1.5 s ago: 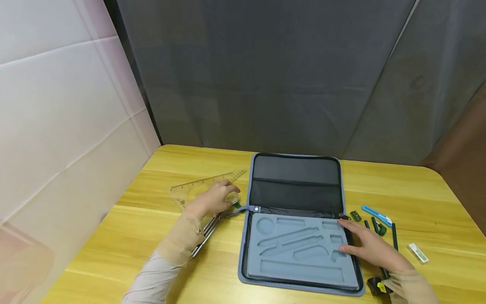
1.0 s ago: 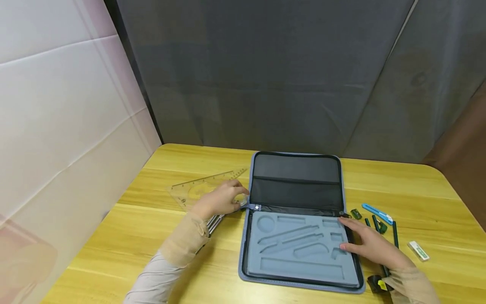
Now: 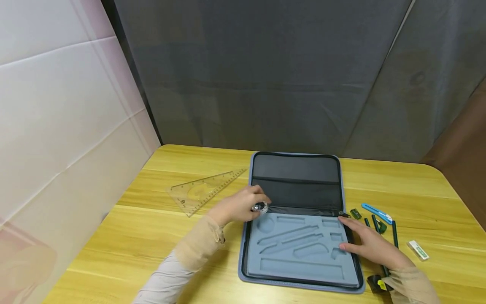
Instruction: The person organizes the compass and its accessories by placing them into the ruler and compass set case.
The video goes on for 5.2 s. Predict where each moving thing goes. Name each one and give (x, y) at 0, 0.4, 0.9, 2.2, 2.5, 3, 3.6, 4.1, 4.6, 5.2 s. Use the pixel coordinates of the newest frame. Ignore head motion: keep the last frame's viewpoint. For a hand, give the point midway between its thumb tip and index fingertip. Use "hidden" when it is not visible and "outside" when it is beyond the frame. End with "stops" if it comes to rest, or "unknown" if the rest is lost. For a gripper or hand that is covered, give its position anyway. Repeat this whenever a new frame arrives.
small clear tape roll: (260, 208) (263, 212) (265, 215) (266, 221) stops
left hand: (255, 207) (257, 211) (259, 214) (259, 221) (260, 221) (260, 223) (261, 226) stops

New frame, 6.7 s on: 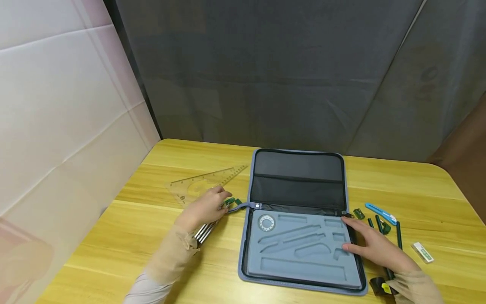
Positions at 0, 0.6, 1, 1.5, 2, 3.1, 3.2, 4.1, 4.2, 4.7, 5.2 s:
silver metal compass: (204, 229) (204, 229) (203, 227) (204, 227) (203, 227) (204, 226) (203, 226) (201, 225) (200, 225) (199, 223) (205, 219)
left hand: (220, 201) (206, 211) (202, 219) (200, 221) (198, 222) (198, 221) (198, 221) (199, 221) (198, 222) (198, 219) (205, 213)

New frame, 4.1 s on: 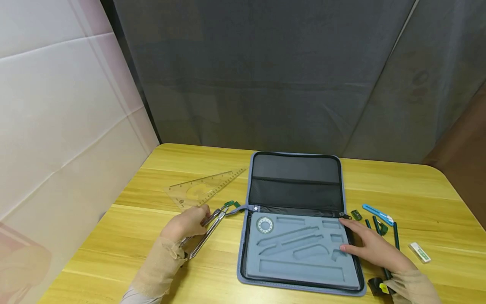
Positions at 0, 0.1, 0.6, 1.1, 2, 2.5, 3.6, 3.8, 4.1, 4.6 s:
silver metal compass: (200, 227) (199, 227) (198, 226) (204, 221) (237, 221) (255, 226) (279, 231) (282, 231) (284, 232) (287, 233)
left hand: (198, 224) (197, 224) (197, 221) (203, 215) (233, 218) (249, 223) (272, 229) (276, 231) (277, 232) (280, 233)

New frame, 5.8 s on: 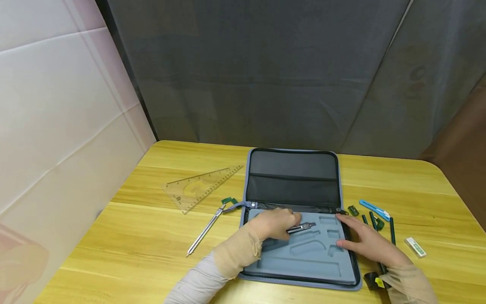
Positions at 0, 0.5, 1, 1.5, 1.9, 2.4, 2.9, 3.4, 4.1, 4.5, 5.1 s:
left hand: (280, 230) (280, 230) (281, 229) (280, 231) (281, 231) (281, 231) (278, 231) (274, 231) (274, 228) (264, 222) (237, 213)

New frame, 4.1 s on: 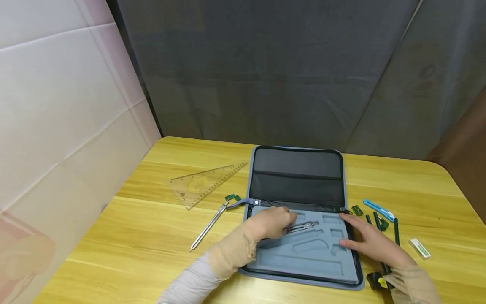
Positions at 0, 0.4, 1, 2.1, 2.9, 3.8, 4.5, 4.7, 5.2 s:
left hand: (277, 226) (267, 220) (240, 210) (211, 212) (205, 218) (206, 221) (204, 221) stops

